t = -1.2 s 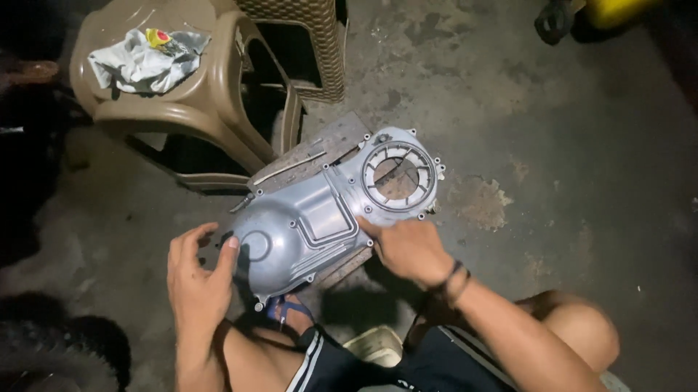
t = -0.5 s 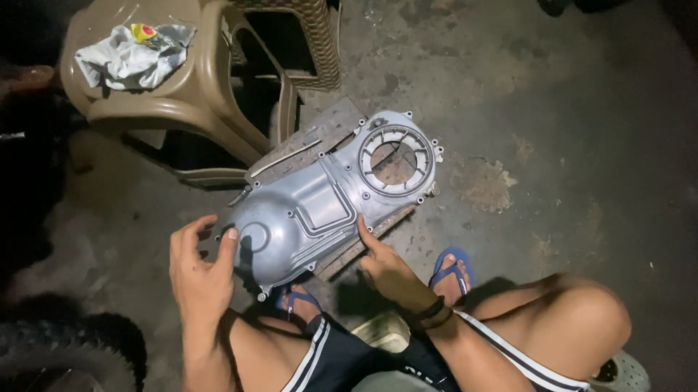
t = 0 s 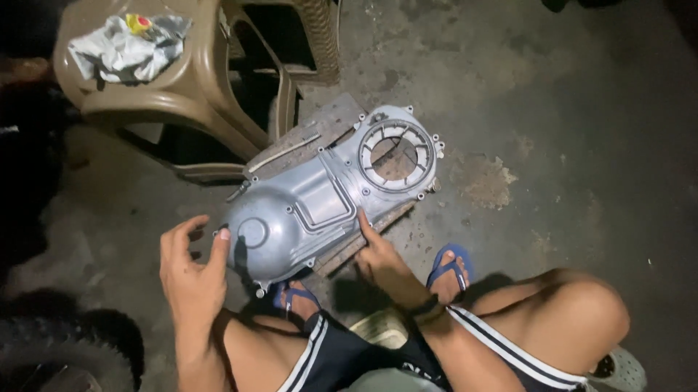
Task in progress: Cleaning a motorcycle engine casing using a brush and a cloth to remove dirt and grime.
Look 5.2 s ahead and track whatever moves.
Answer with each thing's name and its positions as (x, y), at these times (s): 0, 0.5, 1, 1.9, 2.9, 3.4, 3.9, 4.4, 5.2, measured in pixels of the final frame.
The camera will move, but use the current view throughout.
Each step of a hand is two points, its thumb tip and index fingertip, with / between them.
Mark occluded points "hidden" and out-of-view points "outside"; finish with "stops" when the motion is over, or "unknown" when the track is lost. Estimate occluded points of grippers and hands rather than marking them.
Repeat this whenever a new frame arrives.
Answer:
left hand: (226, 238)/(206, 221) (226, 242)/(206, 222) (229, 243)/(212, 227) (222, 247)/(205, 229) (222, 245)/(206, 228) (226, 247)/(210, 228) (228, 247)/(211, 228) (230, 247)/(212, 229) (322, 296)/(316, 269)
right hand: (363, 255)/(357, 211) (362, 266)/(358, 218) (380, 263)/(368, 223) (402, 241)/(393, 203) (392, 241)/(379, 209) (410, 234)/(409, 198) (403, 238)/(396, 202) (378, 245)/(368, 206) (395, 238)/(389, 195)

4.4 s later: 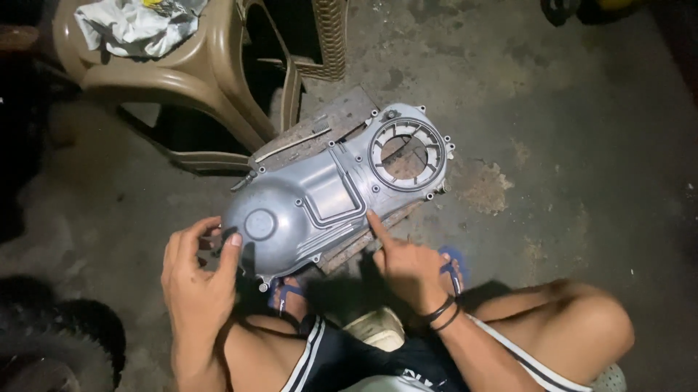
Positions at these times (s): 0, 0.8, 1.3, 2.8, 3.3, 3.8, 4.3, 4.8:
crumpled white cloth: (137, 26) (137, 26) (137, 26) (137, 26) (137, 26) (137, 26) (137, 26) (132, 2)
small yellow tube: (153, 2) (153, 2) (153, 2) hidden outside outside outside outside
left hand: (238, 243)/(219, 224) (327, 297)/(321, 269) (328, 293)/(321, 264) (177, 4)/outside (197, 15)/(170, 16) outside outside (121, 8)/outside
right hand: (384, 247)/(376, 208) (399, 241)/(395, 198) (409, 241)/(399, 207) (414, 238)/(403, 199) (408, 229)/(396, 195) (404, 230)/(394, 190) (404, 230)/(395, 188) (418, 237)/(406, 201)

